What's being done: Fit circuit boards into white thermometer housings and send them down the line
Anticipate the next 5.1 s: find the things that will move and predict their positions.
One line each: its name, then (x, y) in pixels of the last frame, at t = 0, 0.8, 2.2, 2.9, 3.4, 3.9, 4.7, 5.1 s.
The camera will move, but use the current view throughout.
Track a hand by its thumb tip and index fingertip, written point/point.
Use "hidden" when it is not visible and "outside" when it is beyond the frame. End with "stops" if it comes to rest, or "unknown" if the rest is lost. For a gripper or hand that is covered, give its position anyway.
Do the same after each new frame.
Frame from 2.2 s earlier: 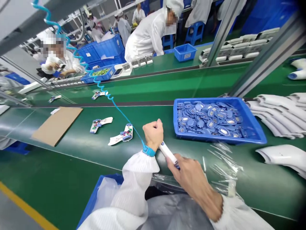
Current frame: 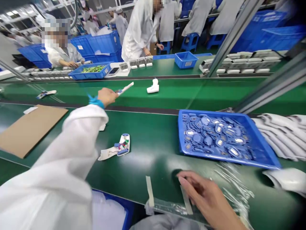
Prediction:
thermometer body with circuit board: hidden (197, 203) (204, 196) (182, 190) (177, 189) (148, 160) (177, 192) (177, 176)
white housing half shell: (288, 180) (288, 180) (270, 202) (173, 181) (175, 178) (148, 156) (172, 186) (173, 169)
right hand: (183, 179)/(176, 177) (200, 197)/(183, 181) (273, 222)/(273, 206) (172, 167)/(180, 180) (176, 158)/(179, 176) (192, 131)/(188, 131) (192, 165)/(187, 163) (190, 172)/(183, 160)

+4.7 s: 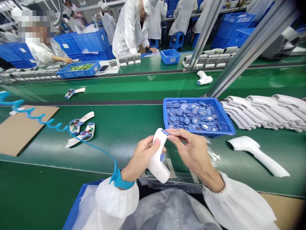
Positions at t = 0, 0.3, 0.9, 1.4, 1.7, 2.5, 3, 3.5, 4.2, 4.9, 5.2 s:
thermometer body with circuit board: (158, 155) (158, 144) (161, 152) (154, 151) (147, 152) (143, 144) (120, 91) (155, 85) stops
white housing half shell: (157, 157) (159, 144) (161, 152) (155, 148) (147, 152) (143, 144) (120, 91) (155, 85) stops
thermometer body with circuit board: (74, 93) (74, 93) (74, 93) (74, 93) (74, 93) (74, 93) (74, 93) (117, 75) (184, 165) (183, 154) (177, 144)
left hand: (162, 138)/(164, 143) (164, 145)/(165, 140) (159, 142)/(155, 148) (146, 137)/(148, 144) (141, 126)/(144, 140) (139, 119)/(142, 133) (116, 88)/(116, 96) (111, 82)/(108, 86) (189, 170)/(188, 168) (180, 156)/(181, 152) (175, 143)/(173, 144)
right hand: (169, 134)/(167, 135) (168, 139)/(163, 133) (174, 154)/(171, 150) (167, 150)/(171, 166) (151, 158)/(152, 163) (148, 153)/(153, 157) (173, 164)/(169, 152) (180, 143)/(174, 148) (193, 163)/(189, 166) (184, 146)/(184, 153) (202, 150)/(203, 153)

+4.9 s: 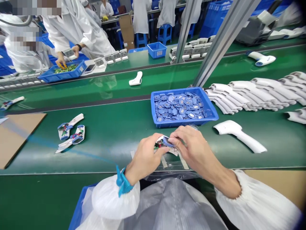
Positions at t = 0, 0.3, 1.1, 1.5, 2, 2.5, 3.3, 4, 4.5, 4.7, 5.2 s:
thermometer body with circuit board: (164, 143) (159, 134) (151, 131) (140, 132) (147, 136) (152, 140) (156, 147) (159, 147) (165, 138) (168, 149) (112, 207)
white housing half shell: (239, 134) (239, 134) (239, 134) (239, 134) (239, 134) (210, 138) (159, 146) (149, 162) hidden hidden hidden
left hand: (168, 147)/(168, 142) (163, 135)/(161, 136) (147, 131)/(147, 131) (137, 131)/(139, 132) (147, 134)/(148, 135) (153, 139)/(157, 137) (159, 153)/(155, 137) (142, 153)/(149, 145) (139, 160)/(142, 160) (145, 174)/(147, 163) (121, 189)/(121, 185)
right hand: (170, 136)/(170, 143) (189, 138)/(191, 141) (221, 146)/(221, 151) (202, 145)/(201, 138) (210, 136)/(209, 132) unknown

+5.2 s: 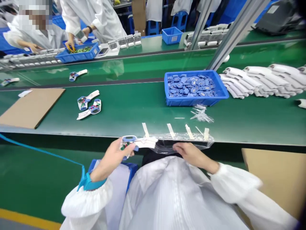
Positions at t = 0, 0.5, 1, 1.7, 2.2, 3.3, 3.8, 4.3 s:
thermometer body with circuit board: (135, 143) (122, 138) (150, 116) (166, 114) (164, 117) (156, 111) (160, 114) (142, 107)
white housing half shell: hidden hidden (195, 151) (168, 111) (161, 111) (153, 106) (158, 110) (143, 104)
left hand: (137, 143)/(135, 144) (121, 138)/(123, 139) (149, 112)/(149, 114) (160, 123)/(161, 110) (153, 122)/(153, 111) (161, 119)/(160, 115) (162, 117)/(157, 115) (142, 109)/(141, 106)
right hand: (172, 146)/(173, 152) (159, 137)/(159, 133) (196, 165)/(192, 161) (164, 122)/(165, 125) (163, 121)/(165, 128) (155, 93)/(161, 107) (161, 88)/(165, 102) (181, 80)/(179, 81)

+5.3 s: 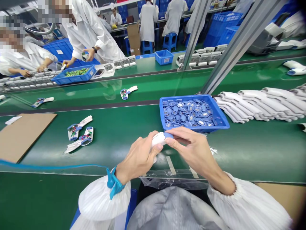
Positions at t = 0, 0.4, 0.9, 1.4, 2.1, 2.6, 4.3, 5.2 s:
thermometer body with circuit board: (158, 141) (162, 151) (158, 156) (152, 148) (134, 147) (161, 81) stops
white housing half shell: (158, 141) (162, 151) (158, 154) (152, 148) (134, 147) (161, 81) stops
small blue end cap: (168, 135) (181, 150) hidden hidden (163, 155) hidden hidden hidden
thermometer body with circuit board: (128, 92) (128, 92) (128, 92) (128, 92) (128, 92) (157, 88) (163, 140) (172, 149)
left hand: (162, 144)/(162, 139) (159, 142)/(157, 149) (146, 139)/(150, 148) (132, 130)/(142, 141) (137, 141)/(134, 138) (123, 107)/(120, 103) (166, 139)/(162, 139) (169, 144)/(168, 148)
right hand: (165, 140)/(162, 134) (173, 150)/(170, 147) (171, 145)/(174, 161) (157, 159)/(158, 158) (165, 154)/(162, 145) (161, 88)/(160, 87) (200, 145)/(199, 150) (230, 119)/(242, 118)

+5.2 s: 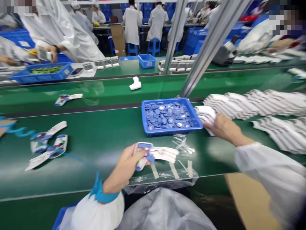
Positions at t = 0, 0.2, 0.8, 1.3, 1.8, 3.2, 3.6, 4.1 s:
thermometer body with circuit board: (152, 154) (153, 154) (145, 153) (153, 155) (143, 159) (139, 147) (139, 147) (130, 158)
white housing half shell: (208, 116) (210, 114) (157, 157) (154, 159) (144, 161) (138, 145) (138, 145) (128, 159)
thermometer body with circuit board: (67, 98) (67, 98) (67, 98) (67, 98) (67, 98) (107, 97) (104, 129) (99, 131)
left hand: (149, 149)/(149, 153) (149, 148)/(154, 148) (146, 156)/(152, 151) (151, 168)/(146, 148) (149, 166)/(145, 158) (103, 99)/(94, 96) (110, 134)/(106, 128) (139, 148)/(132, 152)
right hand: (202, 120)/(211, 118) (211, 120)/(219, 120) (161, 162)/(160, 150) (151, 175)/(151, 167) (141, 150)/(144, 154) (151, 121)/(154, 118) (152, 117)/(153, 119) (151, 118)/(149, 117)

